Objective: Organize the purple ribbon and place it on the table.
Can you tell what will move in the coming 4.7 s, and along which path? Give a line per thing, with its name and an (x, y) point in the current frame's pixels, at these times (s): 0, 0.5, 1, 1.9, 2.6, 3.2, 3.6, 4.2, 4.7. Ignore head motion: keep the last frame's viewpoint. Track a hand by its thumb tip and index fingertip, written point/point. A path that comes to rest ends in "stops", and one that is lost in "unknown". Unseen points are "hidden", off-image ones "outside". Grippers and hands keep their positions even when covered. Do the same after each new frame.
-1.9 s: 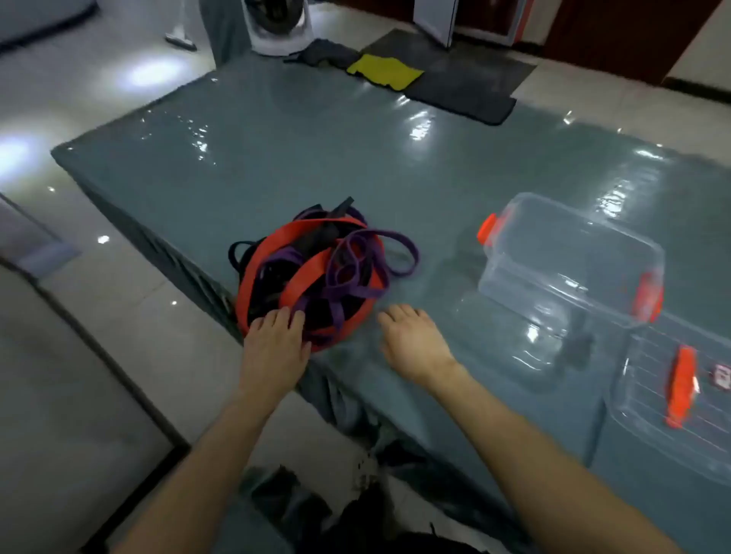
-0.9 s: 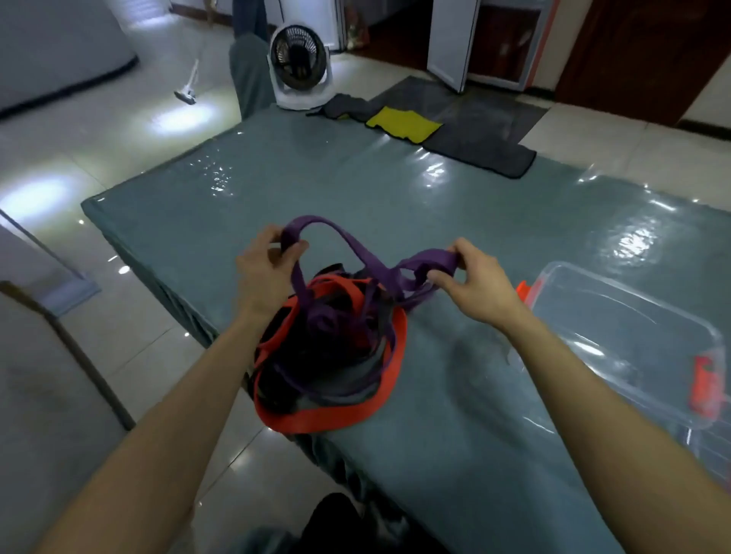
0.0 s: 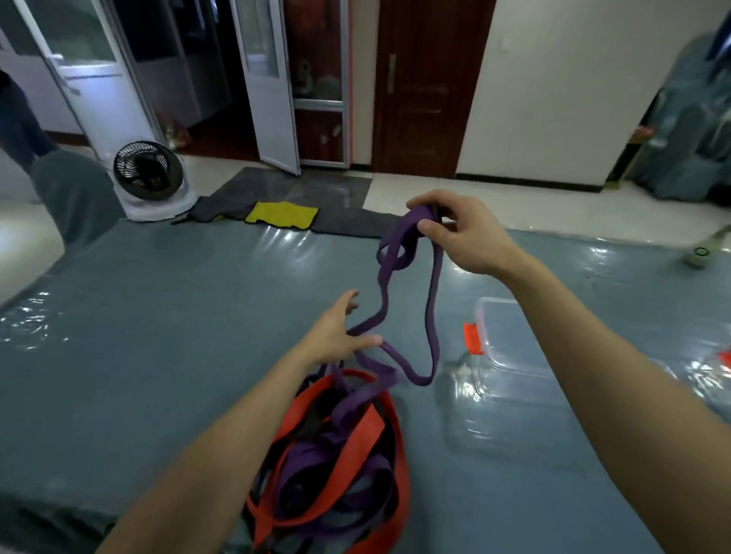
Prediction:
purple ribbon: (394, 308) (445, 275) (379, 298) (467, 268) (474, 224) (435, 215) (528, 224) (692, 300) outside
left hand: (384, 340)/(359, 292) (468, 316)/(450, 300) (413, 203)/(426, 174) (466, 224)/(466, 232) (450, 177)/(442, 156) (456, 155)/(450, 132) (564, 136)/(556, 120) outside (633, 225)/(614, 200)
right hand: (422, 224)/(409, 208) (464, 194)/(475, 180) (460, 237)/(471, 206) (499, 112)/(500, 133) (512, 145)/(539, 141) (475, 171)/(493, 170) (526, 217)/(535, 216) (602, 308)/(589, 292) (698, 305)/(703, 297)

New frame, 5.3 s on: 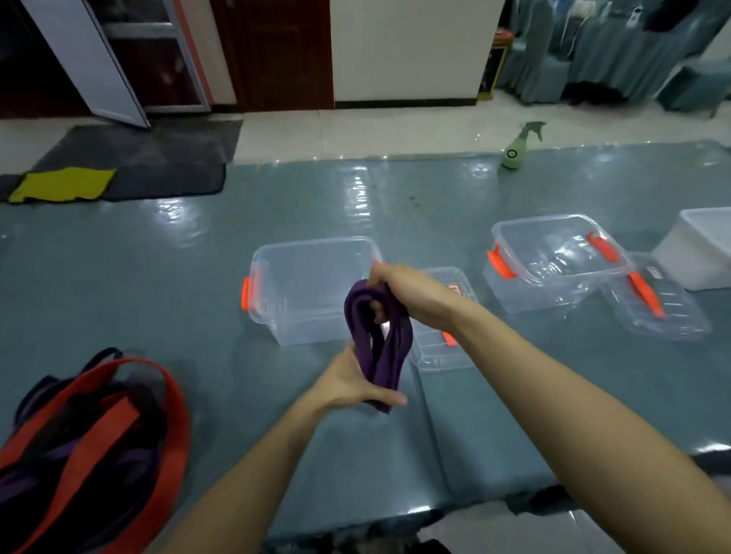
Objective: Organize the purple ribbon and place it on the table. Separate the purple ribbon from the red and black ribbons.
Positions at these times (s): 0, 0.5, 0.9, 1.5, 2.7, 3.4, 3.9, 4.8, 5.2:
purple ribbon: (378, 340) (446, 361) (437, 342) (436, 348) (311, 398) stops
purple ribbon: (86, 485) (86, 485) (86, 485) (86, 485) (86, 485) (69, 484) (85, 491) (68, 370) (24, 262)
red ribbon: (101, 451) (101, 451) (101, 451) (101, 451) (83, 481) (107, 443) (107, 443) outside hidden
black ribbon: (69, 423) (69, 423) (69, 423) (69, 423) (69, 423) (69, 423) outside outside outside
left hand: (405, 405)/(385, 365) (430, 414)/(413, 411) (435, 378)/(392, 363) (430, 396)/(380, 360) outside (21, 512)/(6, 474) outside (40, 413)/(20, 382) (50, 331)/(38, 327)
right hand: (369, 285)/(372, 306) (426, 306)/(431, 311) (448, 323)/(456, 330) (444, 376)/(439, 374) (117, 452)/(107, 429) (113, 481)/(117, 419) (107, 476)/(128, 447) (68, 291)/(92, 282) outside/(21, 167)

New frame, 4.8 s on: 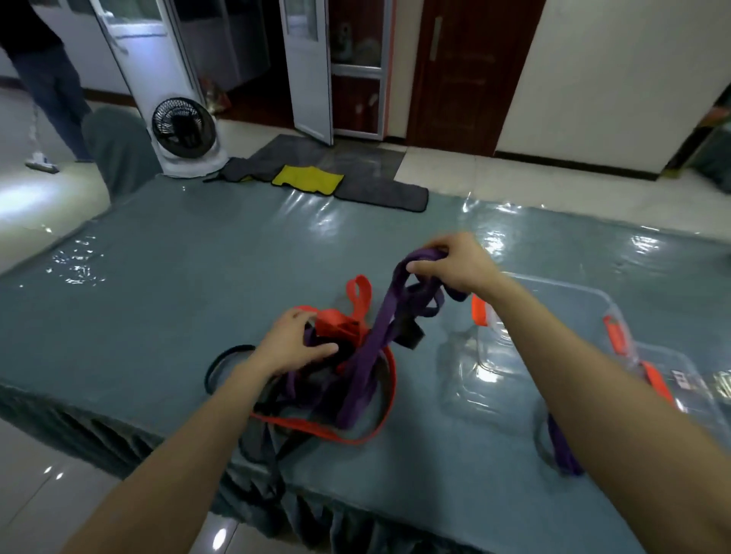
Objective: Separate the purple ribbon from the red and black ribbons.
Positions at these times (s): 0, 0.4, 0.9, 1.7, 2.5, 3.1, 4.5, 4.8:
purple ribbon: (386, 326) (401, 239) (397, 110) (423, 247) (431, 190) (431, 329) (419, 372) (426, 318)
red ribbon: (340, 354) (364, 336) (364, 336) (364, 336) (364, 336) (350, 357) (342, 342) (309, 295)
black ribbon: (291, 394) (356, 347) (356, 347) (356, 347) (356, 347) (349, 374) (333, 361) (311, 319)
left hand: (337, 350)/(316, 321) (371, 291)/(365, 285) (341, 121)/(346, 112) (399, 262)/(400, 257) (374, 108)/(374, 92) (356, 387)/(335, 334) (350, 281)/(354, 276) (314, 220)/(316, 228)
right hand: (409, 267)/(420, 265) (445, 176)/(450, 173) (488, 89)/(489, 77) (431, 163)/(435, 152) (440, 184)/(450, 155) (441, 259)/(458, 269) (428, 350)/(442, 370) (447, 296)/(456, 301)

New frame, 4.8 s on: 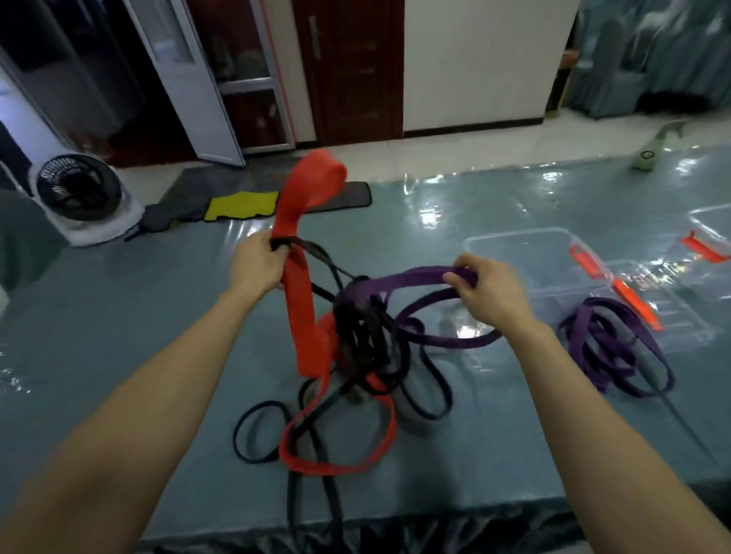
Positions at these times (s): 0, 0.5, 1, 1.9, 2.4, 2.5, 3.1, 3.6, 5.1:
purple ribbon: (428, 303) (448, 357) (457, 362) (436, 343) (436, 334) (426, 328) (431, 341) (445, 334) (460, 338)
red ribbon: (314, 320) (330, 371) (328, 379) (358, 387) (370, 383) (370, 383) (370, 383) (356, 378) (315, 388)
black ribbon: (354, 343) (363, 338) (381, 345) (366, 330) (387, 327) (387, 314) (363, 336) (351, 340) (391, 350)
left hand: (285, 242)/(290, 250) (320, 324)/(271, 286) (376, 352)/(393, 333) (326, 326)/(328, 298) (364, 318)/(369, 301) (366, 295)/(361, 280) (334, 337)/(323, 325) (393, 348)/(359, 341) (376, 316)/(370, 313)
right hand: (446, 274)/(455, 276) (461, 380)/(466, 383) (461, 382)/(462, 388) (438, 327)/(437, 328) (451, 329)/(446, 320) (452, 322)/(447, 314) (449, 345)/(449, 340) (458, 303)/(452, 317) (478, 300)/(479, 322)

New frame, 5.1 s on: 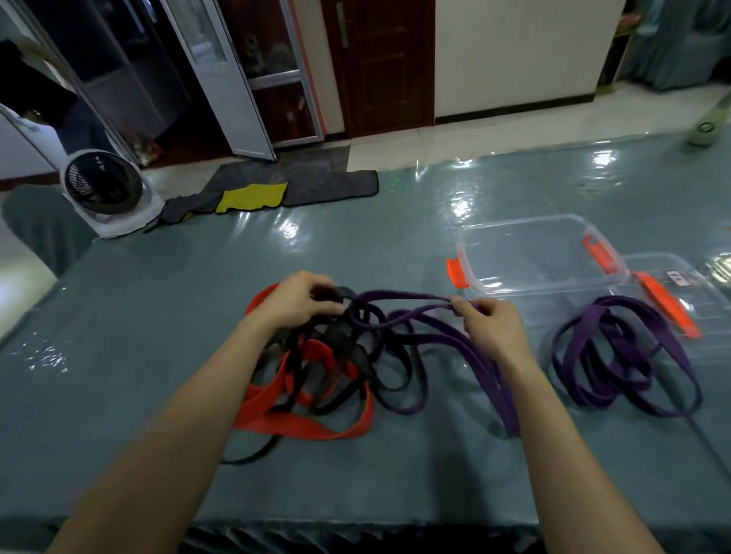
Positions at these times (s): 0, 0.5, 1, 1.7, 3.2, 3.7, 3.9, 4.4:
purple ribbon: (434, 337) (387, 324) (409, 338) (382, 208) (340, 174) (353, 204) (325, 232) (380, 237)
black ribbon: (331, 348) (284, 308) (280, 332) (318, 355) stops
left hand: (342, 310)/(337, 306) (239, 181)/(247, 195) (221, 216)/(225, 233) (321, 81)/(314, 100) (200, 226)/(204, 244) (266, 254)/(264, 257) (315, 277)/(323, 256) (401, 320)/(382, 306)
right hand: (455, 296)/(458, 320) (385, 293)/(398, 316) (400, 299)/(402, 322) (367, 261)/(383, 248) (339, 165)/(340, 141) (254, 53)/(229, 10) (207, 34)/(219, 29) (294, 30)/(296, 39)

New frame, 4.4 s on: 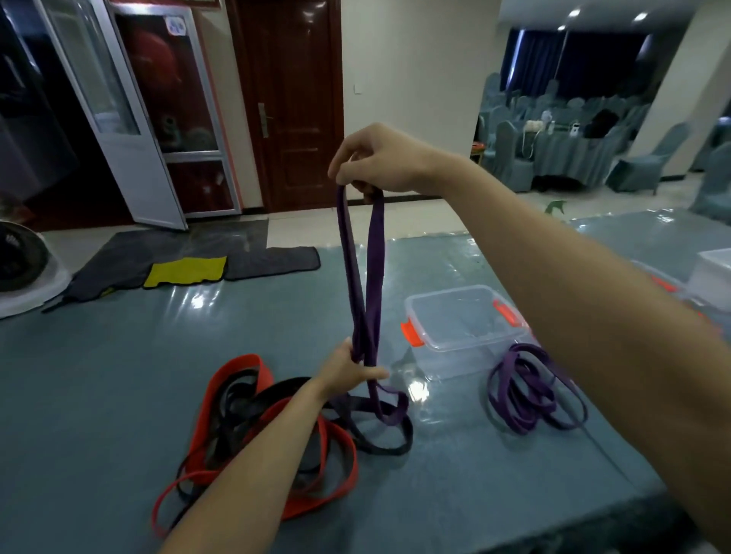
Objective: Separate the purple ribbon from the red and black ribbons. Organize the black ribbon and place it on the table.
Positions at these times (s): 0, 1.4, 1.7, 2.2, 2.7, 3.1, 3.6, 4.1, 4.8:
purple ribbon: (365, 308) (544, 390) (551, 390) (543, 402) stops
red ribbon: (260, 445) (260, 445) (260, 445) (260, 445) (260, 445) (260, 445) (225, 427) (250, 413) (310, 417)
black ribbon: (286, 417) (286, 417) (286, 417) (286, 417) (286, 417) (286, 417) (276, 417) (307, 384) (346, 330)
left hand: (387, 377)/(371, 366) (549, 377)/(503, 368) (534, 399)/(512, 376) (539, 396)/(509, 380) (407, 439)/(388, 436) (310, 514)/(295, 486) (172, 471)/(175, 452) (275, 442)/(270, 418) (322, 359)/(310, 343)
right hand: (339, 174)/(336, 178) (564, 411)/(573, 421) (573, 405)/(600, 406) (574, 408)/(581, 406) (460, 435)/(455, 431) (336, 427)/(339, 394) (327, 402)/(330, 392) (309, 321)/(311, 309) (369, 245)/(358, 233)

